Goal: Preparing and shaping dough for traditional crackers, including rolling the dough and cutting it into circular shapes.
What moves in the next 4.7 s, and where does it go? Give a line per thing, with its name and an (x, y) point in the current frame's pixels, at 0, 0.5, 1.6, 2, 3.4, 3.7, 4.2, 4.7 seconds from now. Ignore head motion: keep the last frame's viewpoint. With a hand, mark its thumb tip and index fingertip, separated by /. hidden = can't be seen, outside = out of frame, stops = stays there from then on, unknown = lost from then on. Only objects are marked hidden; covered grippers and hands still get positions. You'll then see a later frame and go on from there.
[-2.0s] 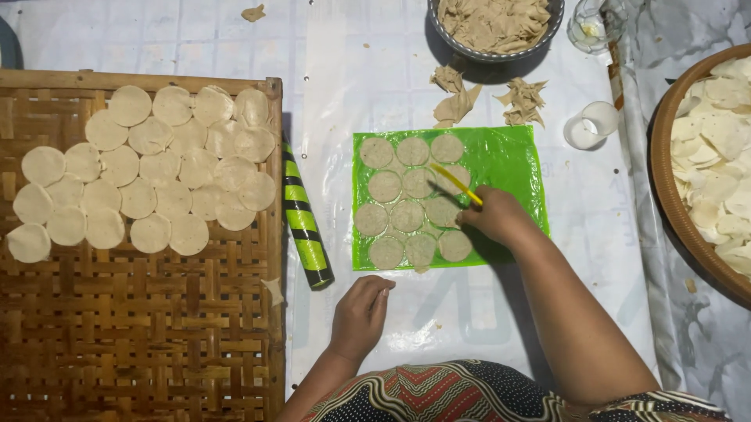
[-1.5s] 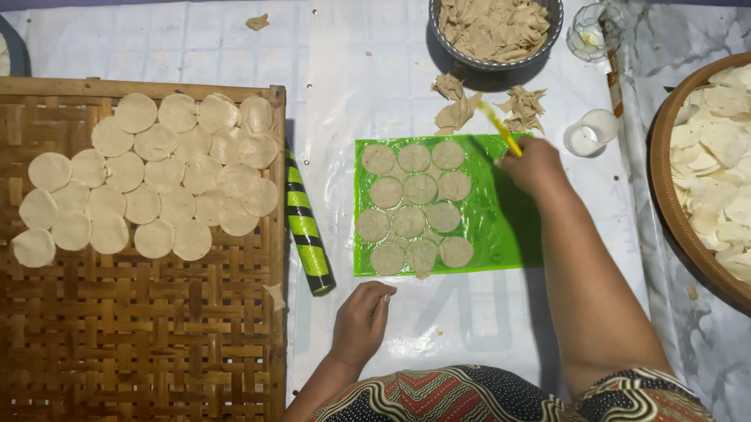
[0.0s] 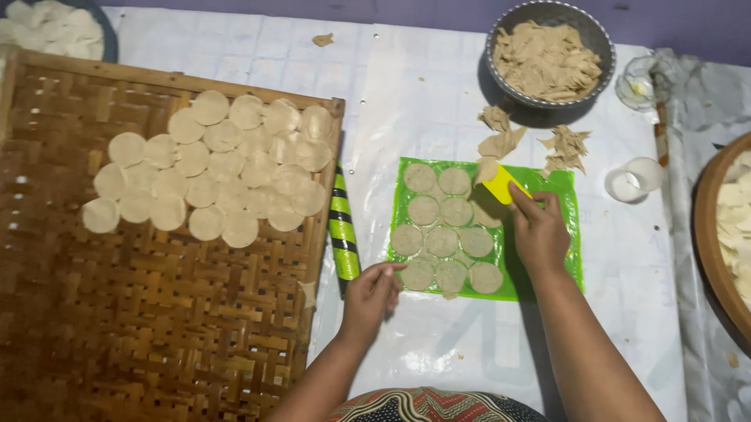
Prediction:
yellow plastic spatula: (509, 190) (435, 246) (466, 253) (558, 235) (437, 258) (450, 257) (462, 263) (508, 250)
round dough disc: (486, 171) (391, 240) (105, 146) (97, 156) stops
round dough disc: (488, 213) (488, 213) (488, 213) (488, 213) (399, 248) (164, 220) (89, 189) (78, 191)
left hand: (388, 271)/(404, 267) (378, 236)/(383, 232) (83, 145)/(84, 138) (118, 162)/(91, 143) (388, 243)/(386, 238) (164, 220)/(167, 210) (83, 181)/(85, 177) (73, 182)/(39, 173)
right hand: (512, 206)/(513, 185) (452, 263)/(432, 244) (491, 278)/(474, 253) (566, 257)/(565, 237) (449, 281)/(434, 257) (474, 282)/(454, 258) (485, 291)/(467, 265) (524, 280)/(519, 252)

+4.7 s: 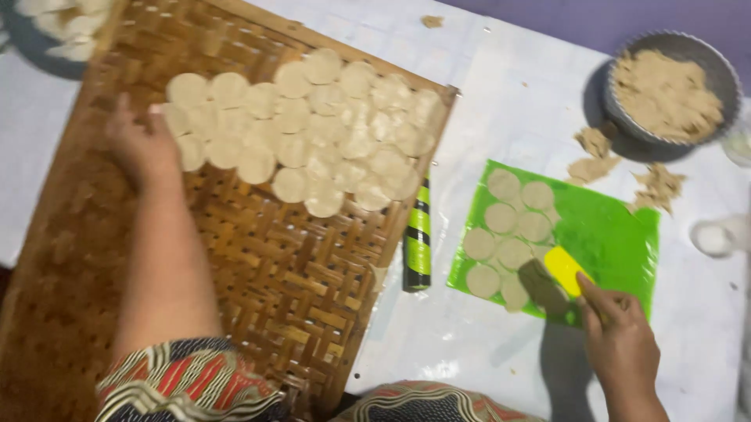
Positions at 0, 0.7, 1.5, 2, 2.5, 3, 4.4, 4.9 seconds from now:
yellow plastic spatula: (571, 277) (588, 342) (530, 316) (517, 301) (519, 301) (546, 304) (534, 299) (515, 302)
round dough disc: (545, 299) (545, 299) (487, 287) (257, 194) (165, 150) (154, 144) stops
round dough disc: (542, 259) (542, 259) (542, 259) (542, 259) (542, 259) (542, 259) (489, 267) (407, 258)
left hand: (155, 112)/(126, 96) (394, 223)/(399, 199) (478, 284)/(483, 284) (260, 196)/(258, 191) (153, 149)/(153, 146) (151, 151)/(99, 132) (473, 265)/(483, 268) (401, 261)/(403, 251)
right hand: (582, 309)/(583, 281) (601, 360)/(586, 346) (546, 347)/(534, 318) (536, 331)/(527, 306) (538, 329)/(528, 305) (558, 337)/(555, 308) (546, 328)/(542, 303) (531, 330)/(522, 304)

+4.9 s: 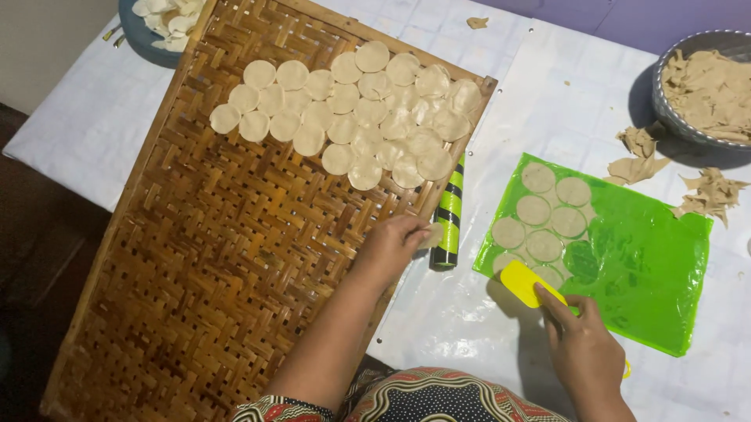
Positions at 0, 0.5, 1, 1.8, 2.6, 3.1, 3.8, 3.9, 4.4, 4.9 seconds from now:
yellow plastic spatula: (534, 290) (535, 290) (563, 283) (582, 211) (580, 195) (577, 224) (579, 247) (574, 259) (606, 245) (588, 243)
round dough disc: (429, 236) (393, 193) (385, 190) stops
left hand: (422, 235)/(425, 227) (381, 186)/(385, 179) (373, 184)/(369, 171) (497, 310)/(502, 306) stops
right hand: (548, 319)/(541, 292) (550, 321)/(544, 295) (572, 312)/(572, 290) (581, 224)/(586, 212) (577, 220)/(585, 214) (577, 243)/(586, 241) (571, 261)/(572, 260) (571, 276)/(575, 273) (575, 261)/(571, 262) (557, 265)/(560, 262)

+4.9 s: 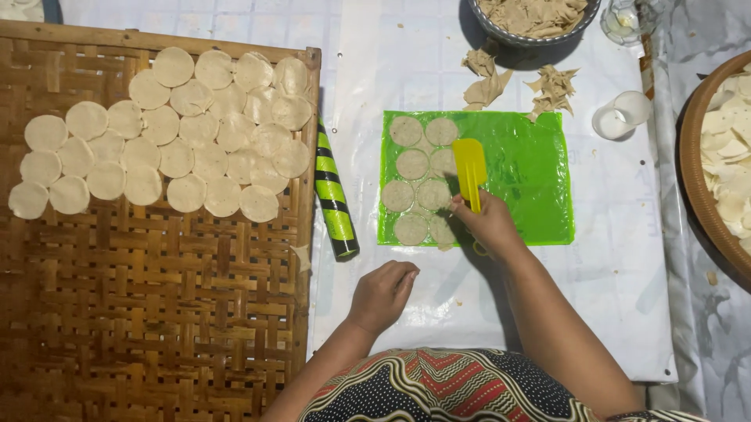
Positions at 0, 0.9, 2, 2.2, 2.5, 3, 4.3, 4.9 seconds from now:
yellow plastic spatula: (472, 178) (547, 142) (496, 189) (478, 190) (475, 186) (436, 203) (435, 226) (459, 209)
round dough disc: (444, 163) (444, 163) (444, 163) (444, 163) (444, 163) (409, 189) (271, 193) (285, 196)
left hand: (411, 274)/(414, 271) (413, 277)/(416, 273) (411, 277)/(414, 273) (410, 278)/(413, 274) (410, 279)/(412, 275) (358, 211)/(394, 218) (270, 202)/(270, 190) (282, 198)/(256, 174)
right hand: (453, 208)/(456, 204) (532, 164)/(530, 165) (496, 206)/(493, 187) (484, 206)/(476, 188) (481, 203)/(474, 186) (446, 227)/(436, 202) (449, 249)/(439, 226) (469, 229)/(463, 211)

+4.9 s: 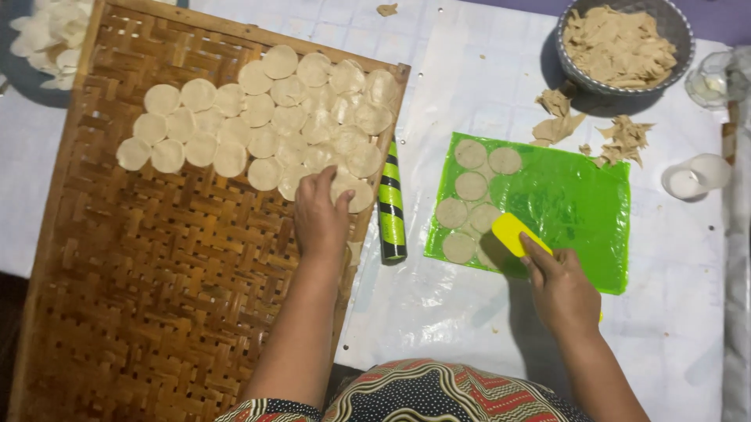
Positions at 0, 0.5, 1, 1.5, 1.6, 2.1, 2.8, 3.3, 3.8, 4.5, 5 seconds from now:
yellow plastic spatula: (521, 239) (526, 245) (518, 237) (479, 248) (473, 249) (476, 252) (532, 212) (529, 190) (508, 177) (445, 237) (455, 238)
round dough disc: (485, 218) (485, 218) (490, 217) (444, 230) (438, 232) (295, 209) (272, 201) stops
round dough disc: (505, 161) (505, 161) (505, 161) (505, 161) (505, 161) (505, 161) (505, 161) (505, 161) (487, 159) (342, 217) (255, 194)
left hand: (353, 196)/(335, 169) (409, 216)/(401, 197) (441, 242)/(443, 227) (434, 227)/(440, 223) (433, 230)/(433, 226) (289, 220)/(293, 211) (266, 201)/(245, 186) (250, 204)/(238, 193) (350, 205)/(359, 190) (338, 211)/(337, 206) (243, 191)/(249, 186)
right hand: (528, 261)/(524, 243) (532, 261)/(523, 248) (525, 257)/(516, 239) (493, 273)/(482, 248) (486, 275)/(477, 252) (490, 277)/(481, 254) (535, 233)/(534, 215) (543, 203)/(525, 192) (513, 199)/(513, 174) (458, 258)/(447, 237) (469, 263)/(459, 240)

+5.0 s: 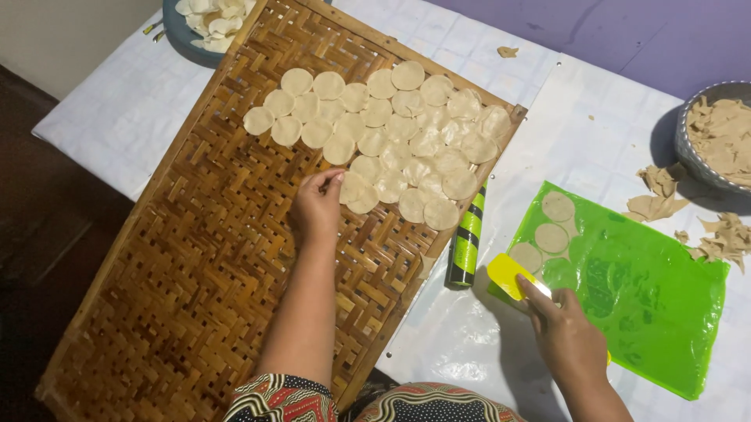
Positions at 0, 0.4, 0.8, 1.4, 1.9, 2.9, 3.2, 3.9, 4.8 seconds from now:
yellow plastic spatula: (519, 280) (545, 283) (613, 324) (595, 345) (585, 326) (547, 319) (545, 320) (588, 283) (585, 209)
round dough disc: (349, 186) (336, 172) (343, 174) stops
round dough disc: (554, 306) (554, 306) (554, 306) (554, 306) (563, 300) (345, 182) (331, 166) (309, 158) (309, 158)
left hand: (337, 180)/(343, 178) (325, 166)/(327, 162) (314, 164)/(315, 153) (420, 204)/(428, 196) (497, 289)/(506, 284) (335, 185)/(336, 177) (316, 163)/(320, 163) (286, 158)/(282, 145) (476, 309)/(490, 300)
right hand: (527, 309)/(522, 284) (551, 312)/(551, 287) (616, 345)/(620, 327) (602, 364)/(591, 349) (585, 349)/(587, 331) (558, 351)/(556, 327) (558, 351)/(555, 326) (589, 303)/(590, 287) (567, 228)/(578, 233)

